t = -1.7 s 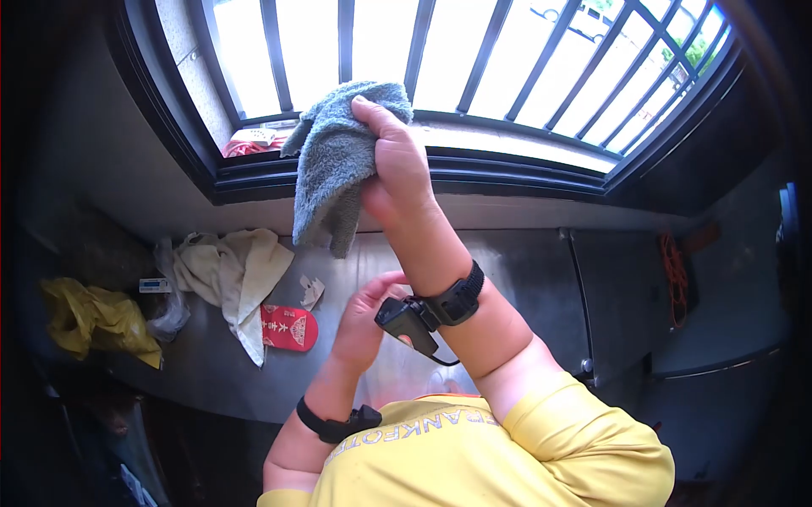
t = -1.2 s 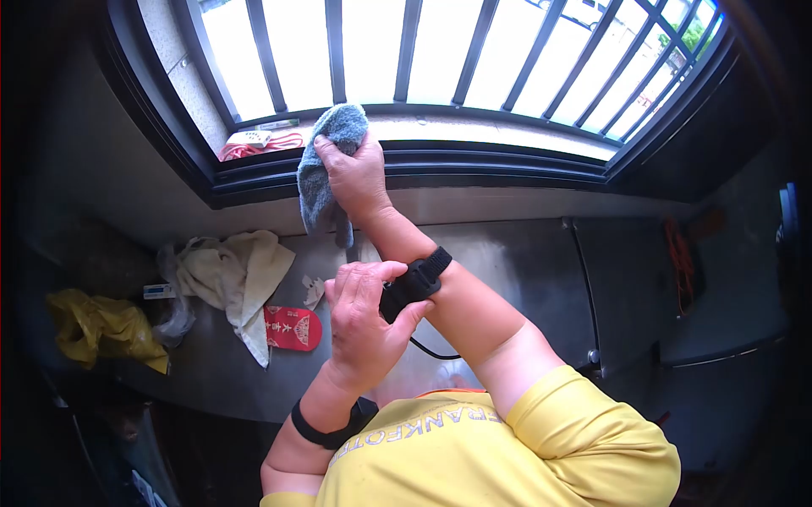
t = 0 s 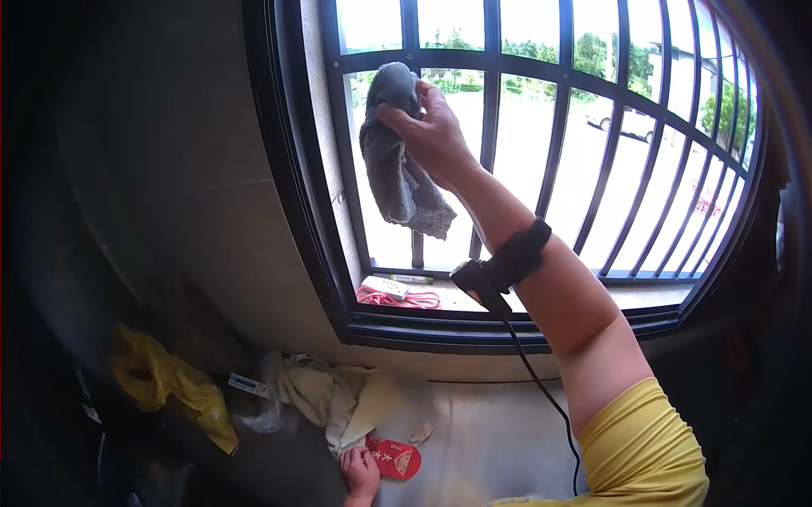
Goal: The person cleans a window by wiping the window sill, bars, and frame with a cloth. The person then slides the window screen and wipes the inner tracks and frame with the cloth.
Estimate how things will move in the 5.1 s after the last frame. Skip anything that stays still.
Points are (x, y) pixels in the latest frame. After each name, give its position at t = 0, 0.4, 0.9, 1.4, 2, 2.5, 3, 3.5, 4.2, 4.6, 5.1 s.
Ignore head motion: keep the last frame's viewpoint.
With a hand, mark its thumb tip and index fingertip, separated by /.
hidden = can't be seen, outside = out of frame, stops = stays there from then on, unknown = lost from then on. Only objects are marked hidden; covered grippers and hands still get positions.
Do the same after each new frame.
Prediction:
gray-blue cleaning cloth: (396, 158) (350, 133) (358, 164) (327, 157) (416, 151) (413, 262) (512, 103) (487, 242) (463, 266) (420, 267) (459, 280)
right hand: (381, 110)/(413, 88) (341, 141)/(364, 125) (356, 156)/(376, 125) (321, 195)/(319, 166) (408, 118)/(433, 109) (427, 264)/(432, 251) (478, 112)/(520, 98) (467, 253)/(489, 246) (454, 281)/(455, 275) (422, 267)/(411, 253) (475, 300)/(464, 295)

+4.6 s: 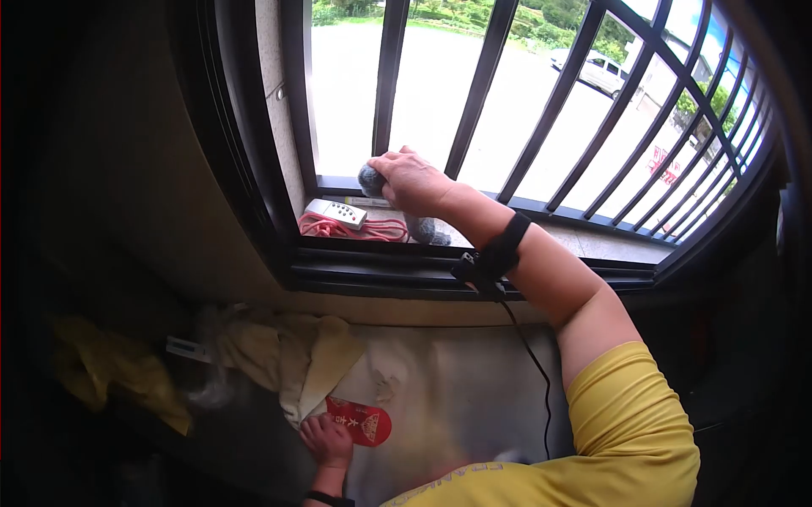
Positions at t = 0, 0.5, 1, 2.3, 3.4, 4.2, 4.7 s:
gray-blue cleaning cloth: (384, 188) (430, 206) (558, 230) (620, 81) (576, 152) (667, 101) (609, 206)
left hand: (334, 424)/(329, 420) (332, 424)/(328, 420) (335, 421)/(327, 416) (336, 416)/(325, 414) (446, 386)/(436, 378) stops
right hand: (389, 187)/(373, 168) (449, 232)/(435, 225) (579, 246)/(575, 237) (622, 61)/(642, 71) (573, 142)/(589, 144) (656, 95)/(671, 106) (609, 179)/(620, 181)

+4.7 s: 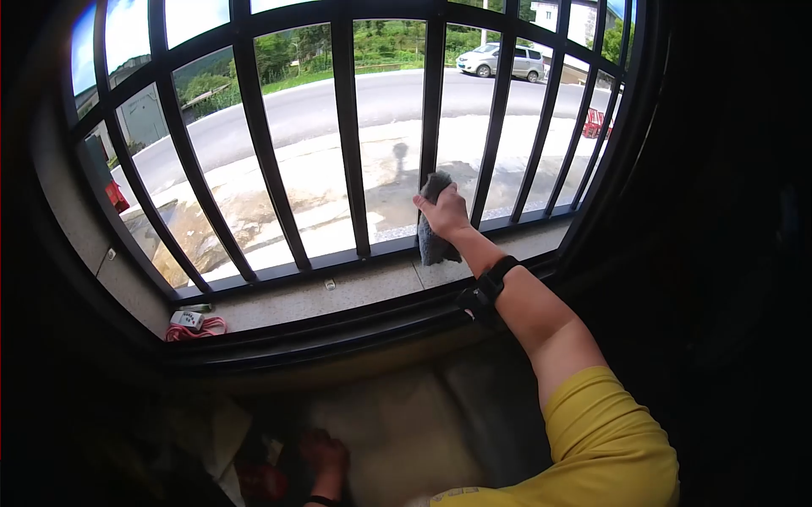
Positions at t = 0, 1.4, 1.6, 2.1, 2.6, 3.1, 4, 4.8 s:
gray-blue cleaning cloth: (434, 218) (498, 93) (487, 158) (484, 222) (483, 218) (452, 226) (424, 240) (351, 249)
right hand: (415, 190)/(444, 182) (481, 78)/(513, 84) (475, 145)/(500, 142) (474, 193)/(501, 190) (471, 205)/(491, 187) (440, 247)/(434, 239) (420, 265)/(418, 250) (351, 283)/(346, 265)

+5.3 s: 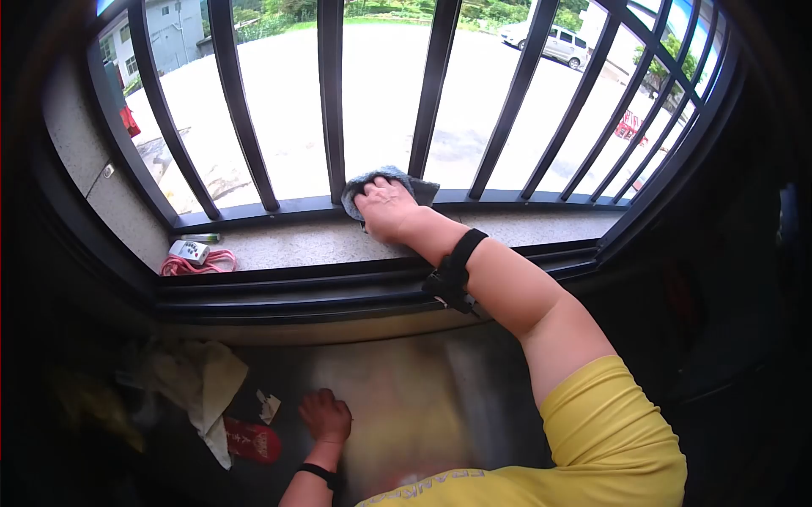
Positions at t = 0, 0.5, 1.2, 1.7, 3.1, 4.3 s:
gray-blue cleaning cloth: (384, 191) (406, 194) (451, 199) (398, 225) (545, 217) (518, 219)
right hand: (369, 219)/(366, 205) (396, 227)/(398, 210) (453, 216)/(455, 205) (367, 256)/(375, 248) (551, 212)/(544, 205) (503, 231)/(495, 221)

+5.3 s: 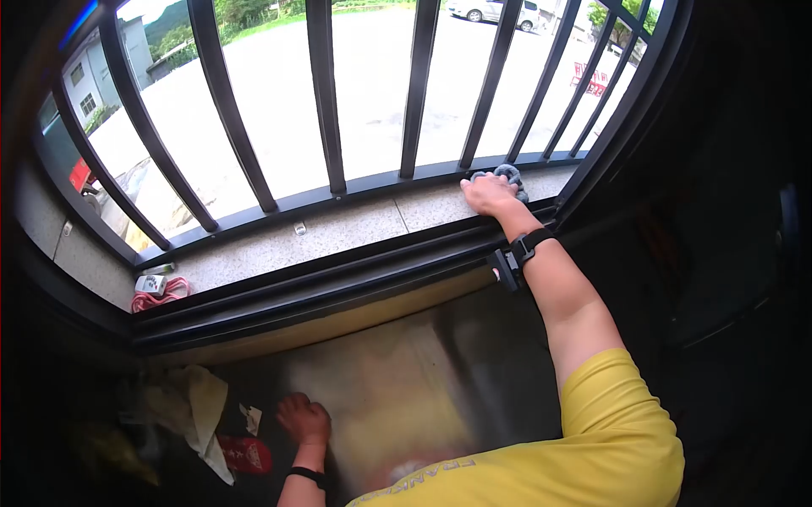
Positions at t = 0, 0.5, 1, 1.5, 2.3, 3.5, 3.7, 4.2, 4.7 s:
gray-blue cleaning cloth: (504, 183) (314, 222) (370, 214) (264, 254) (527, 162) (522, 249) (530, 300) (510, 334) (510, 333)
left hand: (312, 407)/(305, 402) (313, 406)/(306, 402) (311, 404)/(305, 401) (311, 404)/(306, 402) (312, 406)/(306, 401) (357, 241)/(350, 240) (375, 227)/(362, 228) (376, 164)/(371, 169) (396, 192)/(394, 191)
right hand: (464, 181)/(477, 184) (270, 251)/(287, 242) (348, 237)/(349, 228) (238, 281)/(250, 275) (548, 127)/(526, 131) (539, 236)/(532, 230) (536, 291)/(530, 286) (513, 338)/(518, 324) (513, 336)/(518, 323)

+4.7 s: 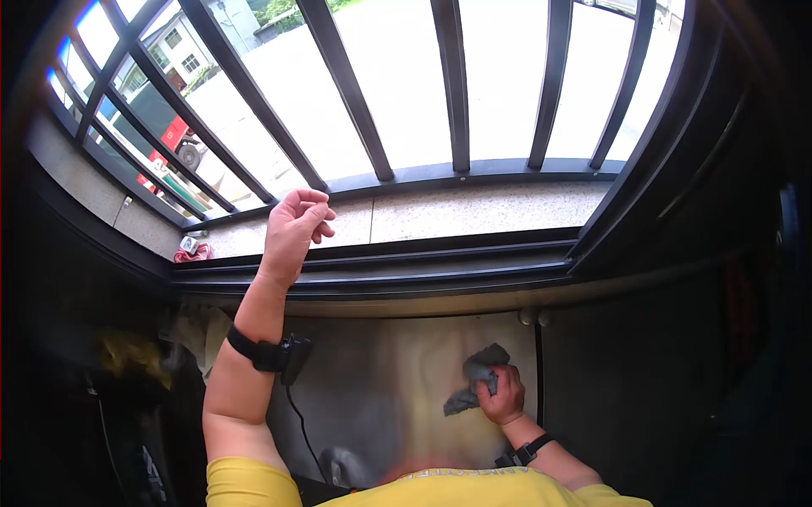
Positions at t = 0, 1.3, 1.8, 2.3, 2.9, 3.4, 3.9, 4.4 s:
gray-blue cleaning cloth: (477, 376) (290, 280) (555, 230) (517, 246) (566, 264) (550, 255) (441, 257) (282, 282)
dark-framed sliding window screen: (710, 152) (710, 152) (710, 152) (710, 152) (750, 136) (731, 130) (673, 86) (572, 53)
left hand: (323, 207)/(326, 204) (313, 301)/(312, 280) (555, 235)/(566, 204) (529, 262)/(528, 239) (611, 253)/(619, 196) (579, 247)/(583, 193) (472, 257)/(483, 208) (297, 273)/(310, 235)
right hand: (479, 381)/(491, 369) (551, 357)/(549, 352) (563, 364)/(565, 360) (588, 345)/(595, 336) (651, 245)/(680, 236) (604, 249)/(638, 233) (510, 261)/(542, 241) (321, 304)/(328, 257)

